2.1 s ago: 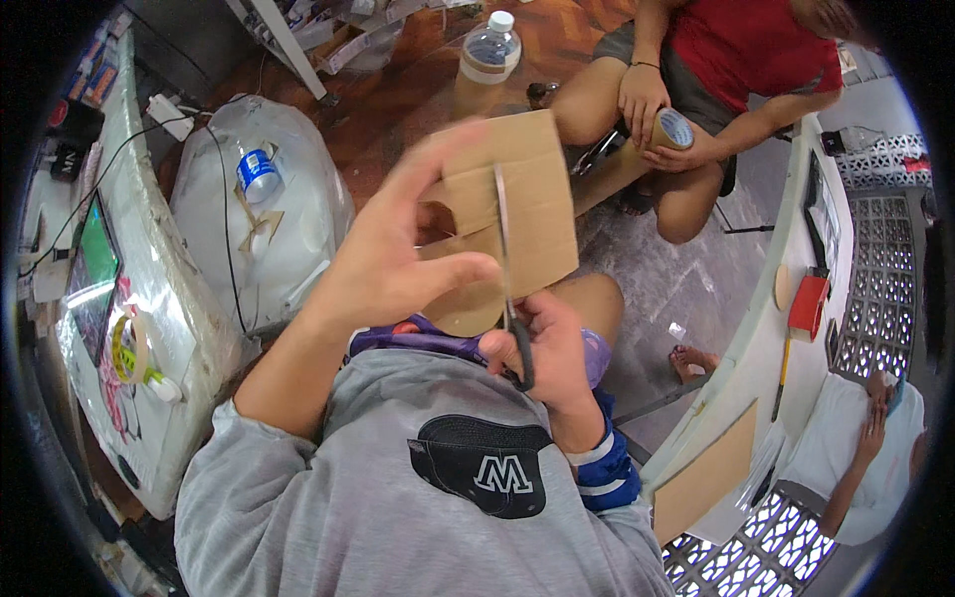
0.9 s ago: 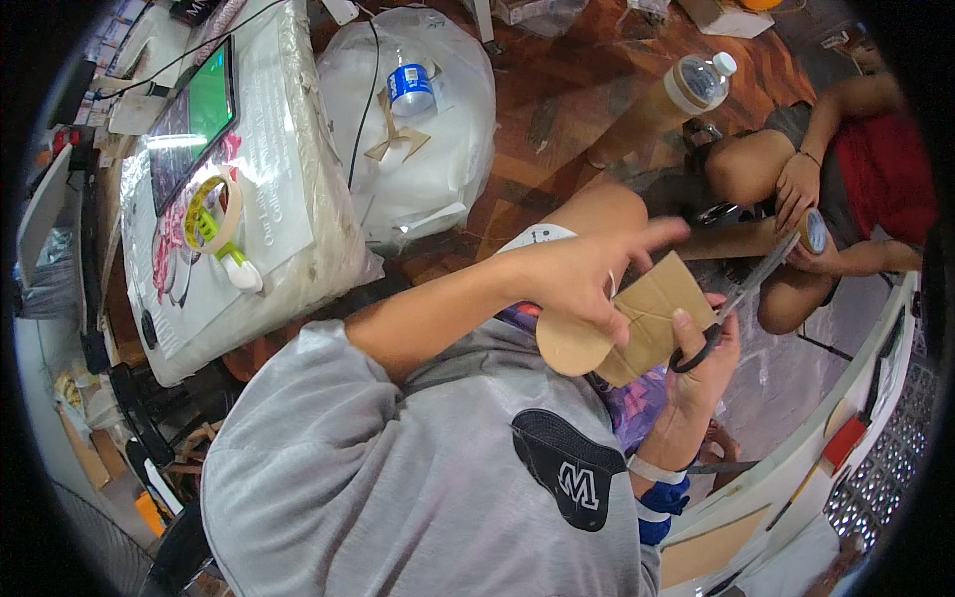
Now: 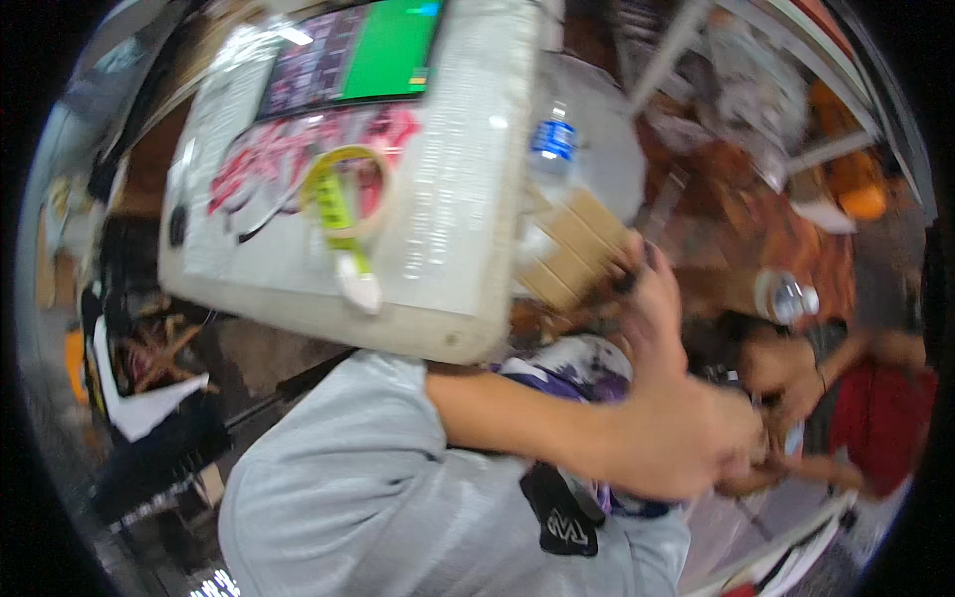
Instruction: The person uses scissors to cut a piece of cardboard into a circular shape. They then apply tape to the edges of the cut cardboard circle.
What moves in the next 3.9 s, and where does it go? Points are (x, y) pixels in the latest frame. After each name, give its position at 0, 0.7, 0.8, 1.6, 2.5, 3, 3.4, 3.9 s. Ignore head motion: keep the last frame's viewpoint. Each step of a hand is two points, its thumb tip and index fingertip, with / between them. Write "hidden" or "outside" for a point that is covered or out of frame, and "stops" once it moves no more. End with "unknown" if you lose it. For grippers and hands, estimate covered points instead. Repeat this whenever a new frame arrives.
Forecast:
black-handled scissors: (645, 246) (696, 519) (685, 521) (659, 522) (661, 527) (654, 521) (654, 525) (647, 520)
rounded cardboard piece: hidden (710, 458) (710, 464) (697, 489) (693, 497) stops
cardboard offcut: (570, 248) (538, 220) stops
left hand: (724, 463)/(723, 446) (721, 467)/(727, 452) (722, 468)/(727, 455) (707, 494)/(714, 479) (701, 505)/(706, 493) (700, 505)/(700, 492) (693, 510)/(692, 498) (693, 507)/(693, 492)
right hand: (634, 247)/(632, 246) (671, 525)/(692, 493) (650, 539)/(674, 501) (622, 555)/(644, 501) (620, 569)/(646, 504) (607, 558)/(633, 509) (612, 569)/(636, 507) (602, 556)/(628, 510)

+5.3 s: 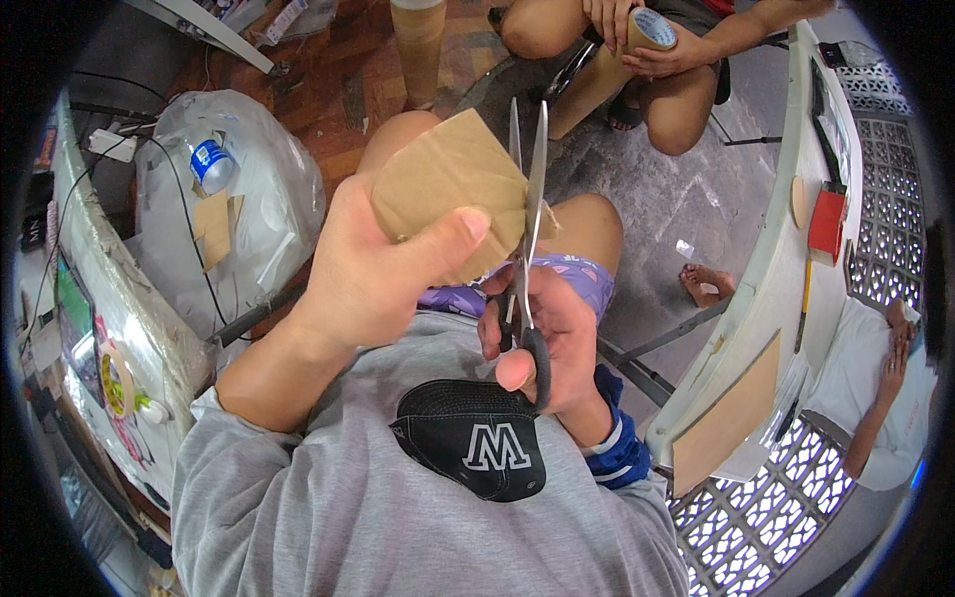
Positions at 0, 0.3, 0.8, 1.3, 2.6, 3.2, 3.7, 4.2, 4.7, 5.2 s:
black-handled scissors: (522, 276) (516, 277) (516, 275) (511, 274) (293, 109) (426, 222) (456, 229) (452, 239) (460, 242) (475, 249)
rounded cardboard piece: (452, 199) (450, 196) (452, 200) (444, 195) (254, 162) (330, 137) (380, 154) (365, 158) (373, 179) (383, 179)
left hand: (477, 219)/(491, 185) (478, 214)/(488, 175) (482, 221)/(490, 185) (468, 213)/(487, 183) (257, 171)/(262, 168) (323, 130)/(350, 97) (385, 152)/(401, 121) (370, 152)/(389, 126) (385, 179)/(400, 143) (400, 176)/(419, 143)
right hand: (500, 389)/(490, 279) (486, 382)/(486, 290) (504, 376)/(487, 278) (474, 371)/(484, 293) (271, 157)/(286, 124) (404, 320)/(407, 227) (412, 328)/(425, 232) (420, 340)/(431, 248) (437, 360)/(434, 258) (455, 359)/(451, 266)

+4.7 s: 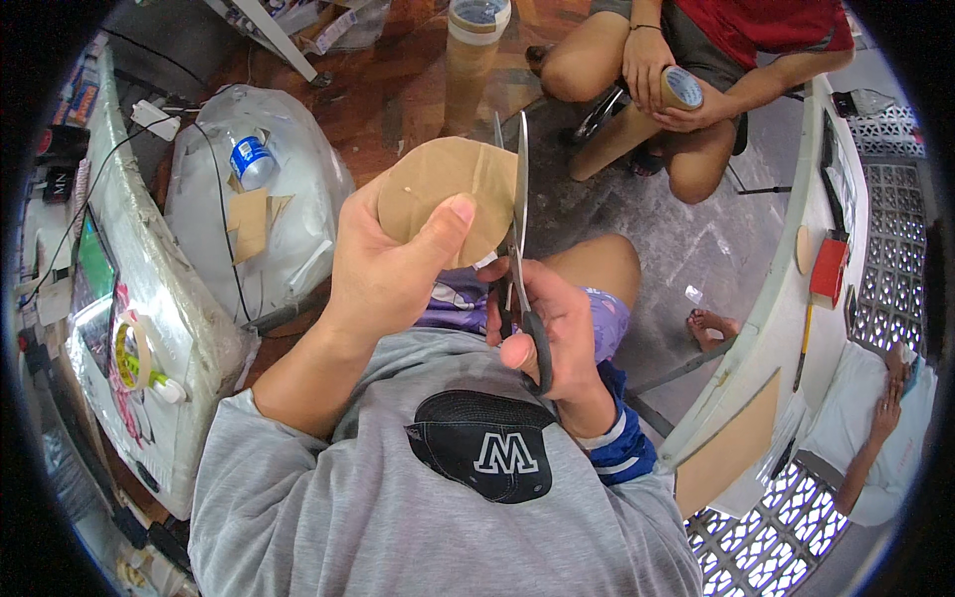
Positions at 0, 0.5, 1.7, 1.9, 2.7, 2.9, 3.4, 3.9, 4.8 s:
black-handled scissors: (516, 266) (526, 274) (519, 280) (521, 280) (522, 281) (520, 282) (473, 265) (413, 250) (511, 267)
rounded cardboard piece: (451, 200) (459, 202) (453, 225) (455, 225) (456, 224) (454, 225) (413, 216) (256, 220) (804, 298)
left hand: (464, 201)/(475, 172) (478, 201)/(492, 175) (480, 231)/(503, 191) (488, 230)/(518, 194) (481, 240)/(514, 217) (478, 245)/(514, 218) (414, 219)/(443, 199) (256, 220)/(254, 213) (806, 302)/(812, 270)
right hand: (491, 365)/(485, 278) (505, 366)/(497, 288) (513, 376)/(488, 303) (512, 375)/(490, 307) (517, 374)/(491, 310) (515, 374)/(493, 316) (447, 302)/(457, 290) (389, 255)/(397, 265) (510, 247)/(502, 256)

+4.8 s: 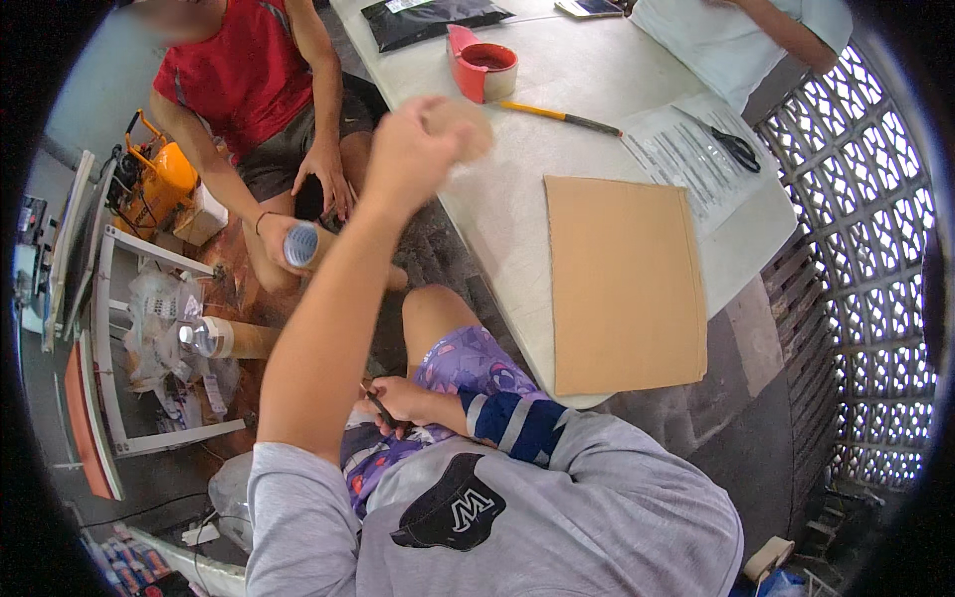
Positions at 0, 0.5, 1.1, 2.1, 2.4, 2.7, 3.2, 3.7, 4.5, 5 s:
black-handled scissors: (379, 406) (366, 395) (368, 396) (352, 324) (296, 313) (301, 315) (335, 420) (311, 411) stops
rounded cardboard piece: (460, 131) (426, 115) (430, 108) (399, 121) (399, 121) (399, 121) (399, 121) hidden hidden hidden
large cardboard sheet: (627, 284) (627, 284) (627, 284) (237, 339) (210, 333) (214, 341) (197, 355) (206, 357) stops
left hand: (464, 129)/(444, 106) (445, 128)/(406, 92) (469, 123)/(447, 91) (174, 402)/(172, 389) (189, 428)/(198, 394) (245, 392)/(244, 367) (205, 399)/(200, 372) (211, 403)/(210, 374) (214, 398)/(216, 371) (214, 396)/(217, 371)
right hand: (359, 403)/(371, 407) (353, 406)/(371, 411) (353, 404)/(368, 408) (340, 357)/(329, 324) (272, 345)/(275, 305) (283, 358)/(288, 321) (355, 486)/(343, 420) (328, 479)/(321, 413) stops

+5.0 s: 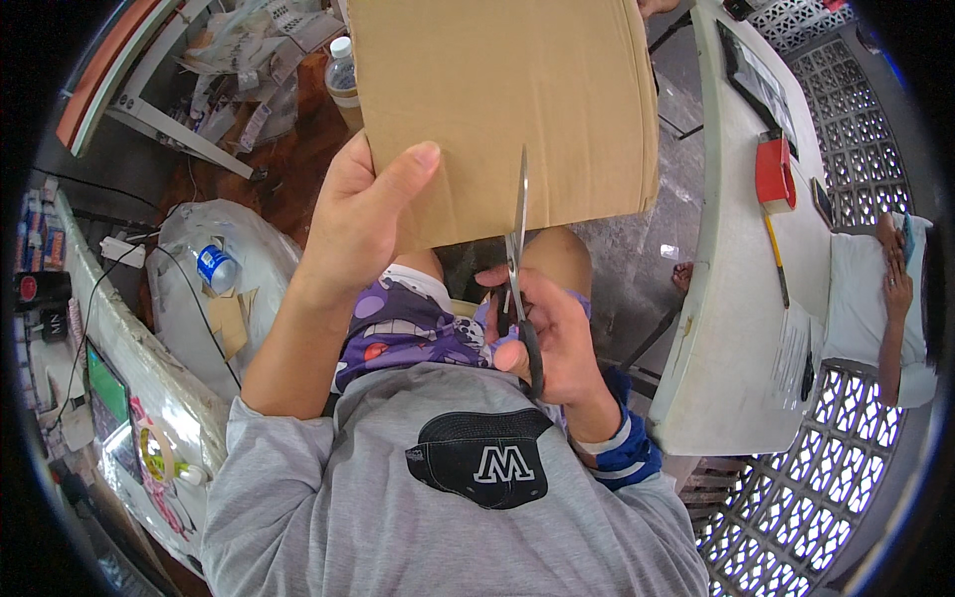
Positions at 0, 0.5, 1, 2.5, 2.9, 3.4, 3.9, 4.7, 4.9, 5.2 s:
black-handled scissors: (513, 272) (510, 282) (517, 270) (526, 246) (473, 252) (302, 262) (488, 327) (420, 295) (399, 296) (396, 297)
large cardboard sheet: (504, 112) (494, 101) (508, 120) (543, 130) (511, 128) (328, 60) (401, 204) (427, 263) (412, 270) (410, 271)
small cardboard square: hidden hidden hidden hidden hidden hidden hidden (370, 220) (350, 234) (351, 244)
left hand: (424, 147)/(451, 126) (404, 137)/(435, 111) (432, 162)/(455, 135) (472, 224)/(484, 209) (401, 198)/(405, 193) (220, 153)/(220, 138) (327, 152)/(334, 145) (351, 197)/(360, 200) (338, 217)/(348, 222) (341, 226)/(353, 233)
right hand: (486, 371)/(486, 283) (475, 375)/(484, 304) (497, 368)/(490, 282) (501, 301)/(485, 266) (472, 326)/(419, 266) (306, 315)/(309, 245) (501, 396)/(473, 332) (453, 309)/(406, 316) (416, 302)/(391, 320) (384, 304)/(392, 324)

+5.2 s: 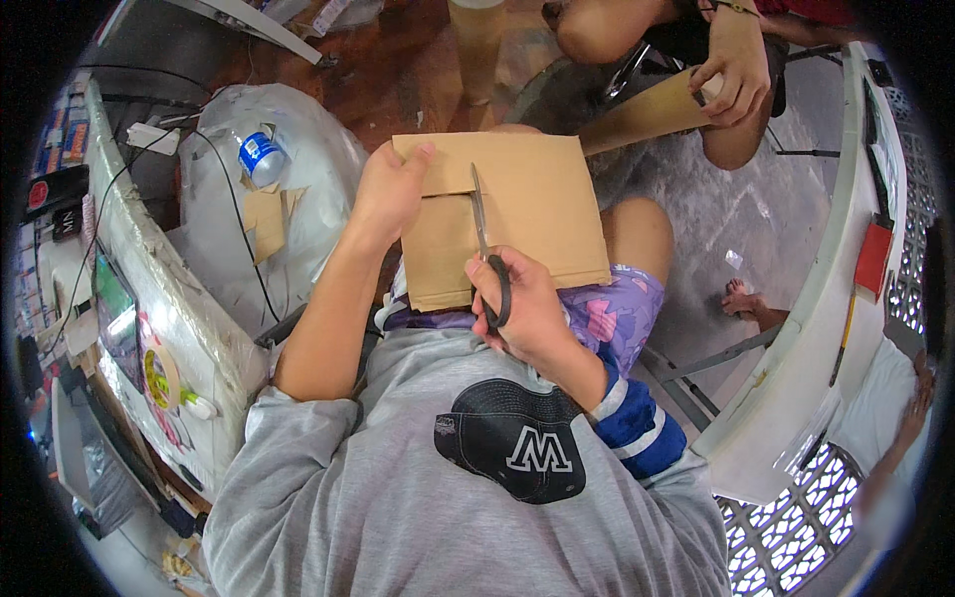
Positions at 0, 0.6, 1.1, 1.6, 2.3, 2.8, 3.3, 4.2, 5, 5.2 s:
black-handled scissors: (483, 246) (486, 211) (488, 195) (481, 187) (595, 253) (619, 278) (779, 272) (561, 284) stops
large cardboard sheet: (504, 218) (512, 206) (510, 208) (521, 211) (825, 378) (781, 395) stops
small cardboard square: (436, 164) (445, 164) (446, 164) (428, 218) (810, 312) (797, 230) (635, 228) (476, 166) (468, 169) (468, 171)
left hand: (429, 141)/(440, 151) (442, 147)/(452, 155) (444, 149)/(451, 161) (421, 202)/(429, 195) (819, 311)/(815, 280) (787, 241)/(775, 230) (665, 246)/(676, 181) (490, 175)/(520, 131) (479, 176)/(503, 135) (478, 176)/(500, 130)
right hand: (469, 254)/(468, 274) (461, 217)/(473, 240) (470, 194)/(483, 225) (482, 179)/(473, 203) (634, 239)/(621, 219) (595, 285)/(605, 257) (686, 301)/(733, 232) (488, 412)/(510, 253) (507, 412)/(513, 249) (496, 408)/(512, 248)

